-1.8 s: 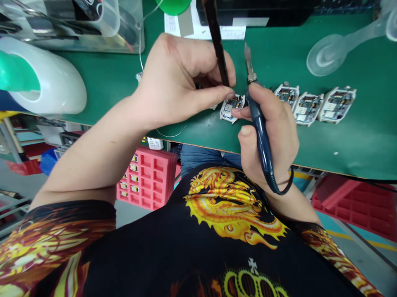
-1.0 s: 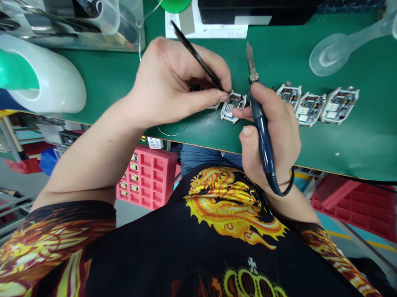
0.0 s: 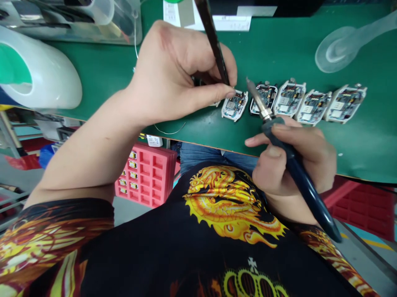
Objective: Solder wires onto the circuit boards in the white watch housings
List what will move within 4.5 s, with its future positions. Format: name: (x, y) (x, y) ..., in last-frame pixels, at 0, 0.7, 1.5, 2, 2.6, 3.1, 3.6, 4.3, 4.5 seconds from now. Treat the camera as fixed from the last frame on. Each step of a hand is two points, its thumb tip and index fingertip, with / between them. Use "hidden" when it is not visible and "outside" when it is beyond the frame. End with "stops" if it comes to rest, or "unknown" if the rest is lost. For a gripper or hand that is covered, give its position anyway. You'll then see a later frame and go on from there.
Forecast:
black tweezers: (214, 41) (217, 43) (222, 42) (212, 43) (208, 45) (223, 55) (219, 52) (228, 48) (225, 39)
dark blue soldering iron: (293, 161) (287, 166) (288, 170) (319, 163) (368, 153) (363, 155) (344, 148) (321, 139) (314, 137)
left hand: (241, 85)/(226, 92) (238, 86)/(230, 89) (242, 87)/(231, 88) (237, 93)/(228, 90) (263, 87)/(258, 83) (267, 84)/(257, 85) (261, 84)/(258, 76) (264, 82)/(256, 85) (266, 88)/(260, 76)
right hand: (265, 150)/(271, 132) (256, 141)/(251, 129) (256, 146)/(252, 132) unknown

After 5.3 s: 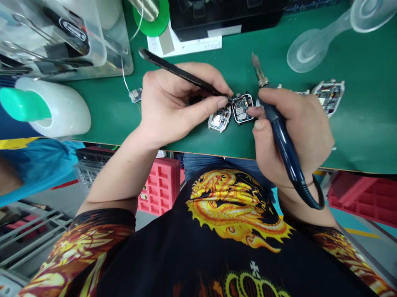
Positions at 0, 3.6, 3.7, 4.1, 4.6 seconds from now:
black tweezers: (186, 76) (216, 47) (214, 51) (208, 55) (203, 56)
dark blue soldering iron: (280, 136) hidden (291, 134) (284, 135) (284, 135)
left hand: (231, 107)/(233, 94) (233, 89)/(225, 92) (232, 90)/(228, 92) (240, 95)/(232, 93) (241, 96)/(233, 90)

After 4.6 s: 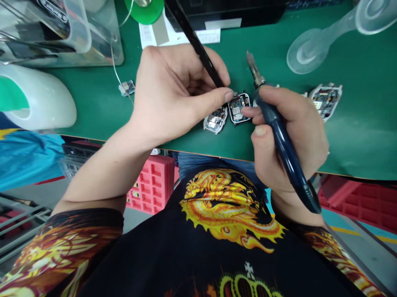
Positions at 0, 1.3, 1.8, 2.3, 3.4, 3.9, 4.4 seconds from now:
black tweezers: (198, 48) (188, 118) (189, 119) (186, 118) (186, 83) (201, 54) (218, 52)
dark blue soldering iron: (280, 139) (277, 134) (276, 134) (276, 134) (275, 133) (294, 149) (313, 166)
left hand: (239, 95)/(231, 88) (225, 115)/(227, 106) (226, 115)/(228, 106) (224, 114)/(225, 104) (235, 96)/(232, 99) (244, 99)/(234, 94) (238, 91)/(228, 96)

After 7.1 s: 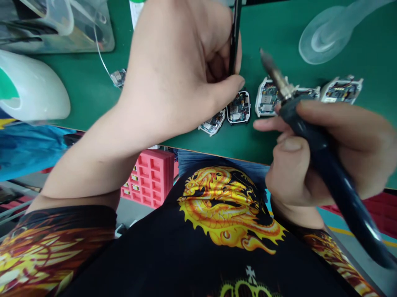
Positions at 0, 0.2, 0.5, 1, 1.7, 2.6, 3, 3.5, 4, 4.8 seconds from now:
black tweezers: (235, 35) (227, 34) (178, 30) (168, 69) (166, 69) (174, 68) (167, 69) (167, 69) (181, 55) (193, 40)
dark blue soldering iron: hidden (284, 142) (279, 135) (279, 138) (280, 137) stops
left hand: (234, 96)/(227, 90) (234, 99)/(229, 88) (238, 112)/(231, 81) (229, 99)/(223, 90) (224, 94)/(221, 90) (233, 91)/(229, 90) (224, 94)/(223, 85) (227, 92)/(222, 95) (236, 96)/(226, 95) (234, 118)/(232, 93)

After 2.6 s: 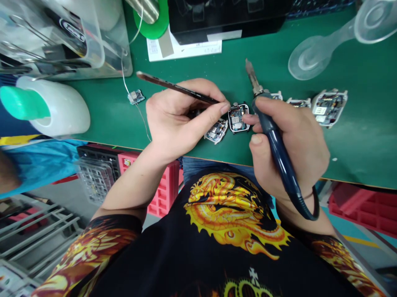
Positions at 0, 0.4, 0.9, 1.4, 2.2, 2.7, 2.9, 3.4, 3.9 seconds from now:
black tweezers: (185, 91) (179, 92) (179, 92) (190, 81) (199, 69) (205, 65) (211, 66) (222, 67) (229, 66)
dark blue soldering iron: (277, 144) (276, 143) (276, 143) (276, 142) (276, 142) (318, 182) (309, 185) (311, 186) (304, 184)
left hand: (234, 106)/(230, 106) (226, 109)/(225, 102) (229, 108)/(225, 109) (237, 110)/(228, 110) (236, 128)/(233, 107) (236, 128)/(234, 110) (241, 128)/(231, 114) (232, 81)/(221, 104) (187, 59)/(203, 86)
right hand: (252, 136)/(254, 102) (254, 135)/(252, 100) (254, 136)/(253, 101) (255, 137)/(254, 100) (255, 137)/(254, 98) (273, 162)/(268, 152) (260, 165)/(260, 155) (266, 163)/(256, 149) (258, 155)/(252, 147)

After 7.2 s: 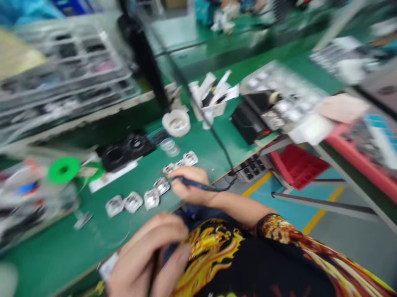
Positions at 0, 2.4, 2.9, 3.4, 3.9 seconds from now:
dark blue soldering iron: (191, 183) (192, 181) (188, 185) (192, 179) (190, 174)
right hand: (174, 180)/(169, 178) (176, 178)/(173, 173) (173, 183)/(171, 177) (178, 179)/(174, 174) (177, 175)/(170, 168)

